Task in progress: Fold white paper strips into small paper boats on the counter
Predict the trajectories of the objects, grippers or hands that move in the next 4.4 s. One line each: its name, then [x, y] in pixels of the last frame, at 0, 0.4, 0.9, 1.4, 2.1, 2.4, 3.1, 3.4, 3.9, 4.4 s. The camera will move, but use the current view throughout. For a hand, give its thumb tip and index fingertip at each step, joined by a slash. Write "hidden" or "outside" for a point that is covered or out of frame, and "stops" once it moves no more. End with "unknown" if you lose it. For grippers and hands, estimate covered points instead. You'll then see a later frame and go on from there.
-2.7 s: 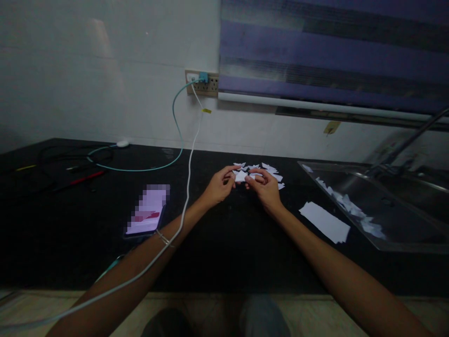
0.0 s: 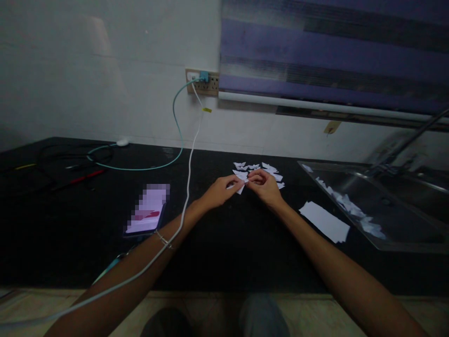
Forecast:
white paper folded into a boat: [241, 185] [241, 186] [238, 184] [239, 182] [243, 191] [239, 188] [236, 177] [240, 179] [241, 179] [238, 176]
left hand: [243, 184]/[243, 188] [241, 184]/[241, 188] [240, 180]/[237, 190] [239, 181]/[235, 190] [243, 185]/[237, 196] [242, 183]/[238, 188] [235, 169]/[232, 178] [239, 174]/[237, 183] [240, 175]/[236, 185] [237, 174]/[233, 183]
right hand: [245, 184]/[249, 177] [246, 182]/[253, 179] [241, 186]/[246, 177] [245, 180]/[247, 179] [246, 182]/[245, 186] [243, 181]/[241, 183] [238, 186]/[237, 186] [236, 189]/[236, 191] [241, 186]/[242, 191] [244, 181]/[245, 182]

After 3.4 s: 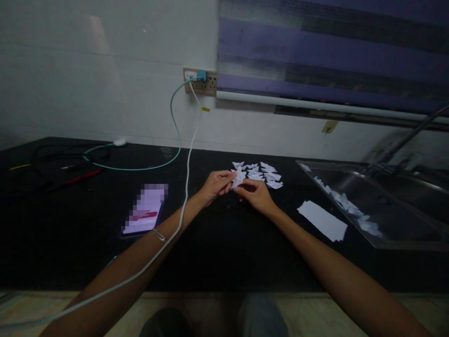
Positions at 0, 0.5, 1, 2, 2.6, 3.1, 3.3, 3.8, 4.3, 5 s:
left hand: [238, 174]/[236, 183] [239, 174]/[234, 184] [235, 173]/[231, 182] [237, 178]/[236, 185] [234, 182]/[233, 187] [236, 186]/[235, 191] [236, 187]/[237, 191] [234, 185]/[235, 187] [243, 180]/[241, 191] [242, 187]/[238, 195]
right hand: [235, 188]/[234, 191] [239, 185]/[240, 190] [243, 180]/[243, 181] [239, 186]/[242, 190] [235, 187]/[236, 191] [242, 186]/[240, 180] [242, 186]/[240, 187] [244, 186]/[241, 187] [246, 185]/[241, 185] [240, 183]/[241, 188]

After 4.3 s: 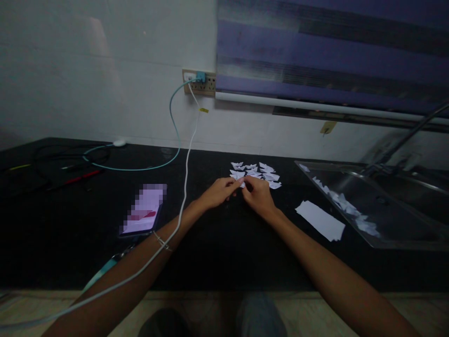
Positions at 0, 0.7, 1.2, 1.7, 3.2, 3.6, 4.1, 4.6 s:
left hand: [241, 180]/[239, 191] [240, 187]/[236, 195] [238, 183]/[236, 180] [236, 180]/[234, 180] [236, 180]/[238, 177] [239, 184]/[237, 178] [237, 182]/[239, 179] [237, 176]/[241, 180]
right hand: [244, 185]/[239, 185] [239, 183]/[239, 188] [242, 181]/[240, 177] [243, 181]/[240, 179] [241, 180]/[242, 175] [240, 181]/[240, 176] [241, 181]/[240, 177] [243, 181]/[242, 180]

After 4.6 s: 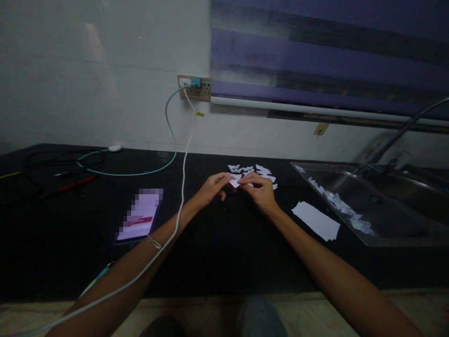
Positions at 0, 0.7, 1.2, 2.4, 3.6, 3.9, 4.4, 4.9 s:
left hand: [233, 179]/[238, 183] [231, 181]/[227, 199] [234, 179]/[232, 193] [232, 188]/[230, 193] [231, 185]/[229, 190] [231, 185]/[228, 189] [233, 185]/[230, 195] [229, 184]/[226, 192]
right hand: [240, 184]/[239, 183] [236, 185]/[236, 191] [235, 186]/[233, 185] [234, 190]/[231, 189] [238, 185]/[235, 186] [237, 187]/[235, 186] [235, 190]/[235, 185] [238, 182]/[237, 184]

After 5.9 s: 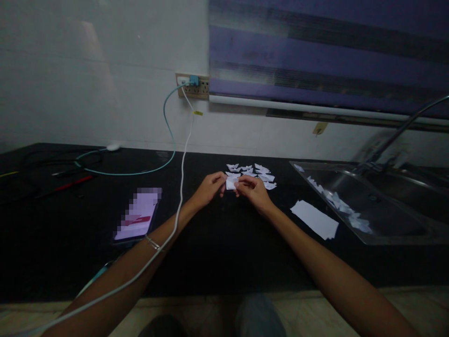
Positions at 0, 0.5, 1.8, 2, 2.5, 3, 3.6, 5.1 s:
left hand: [229, 176]/[226, 188] [228, 177]/[227, 183] [234, 182]/[230, 197] [233, 184]/[232, 194] [231, 185]/[228, 195] [230, 182]/[225, 198] [230, 188]/[230, 198] [235, 176]/[232, 191]
right hand: [234, 185]/[235, 183] [235, 183]/[235, 179] [237, 184]/[233, 181] [237, 183]/[236, 174] [235, 184]/[235, 186] [236, 185]/[235, 186] [231, 187]/[229, 187] [236, 186]/[230, 189]

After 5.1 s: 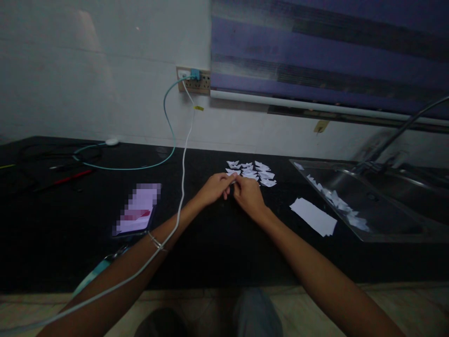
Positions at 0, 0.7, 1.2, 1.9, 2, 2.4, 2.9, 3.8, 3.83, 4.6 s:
white paper folded into a boat: hidden [231, 178] [230, 187] [233, 176] [232, 177] [230, 174] [228, 174] [231, 179] stops
left hand: [236, 173]/[232, 187] [236, 180]/[233, 188] [234, 182]/[230, 195] [229, 173]/[227, 187] [229, 176]/[228, 187] [225, 170]/[226, 182] [236, 173]/[232, 187] [228, 179]/[226, 184] [228, 179]/[226, 183] [226, 185]/[226, 183]
right hand: [236, 182]/[230, 185] [234, 181]/[231, 179] [231, 184]/[232, 185] [236, 173]/[237, 176] [233, 176]/[234, 176] [236, 172]/[236, 177] [236, 172]/[236, 176] [239, 178]/[236, 179] [239, 178]/[236, 179] [240, 182]/[234, 184]

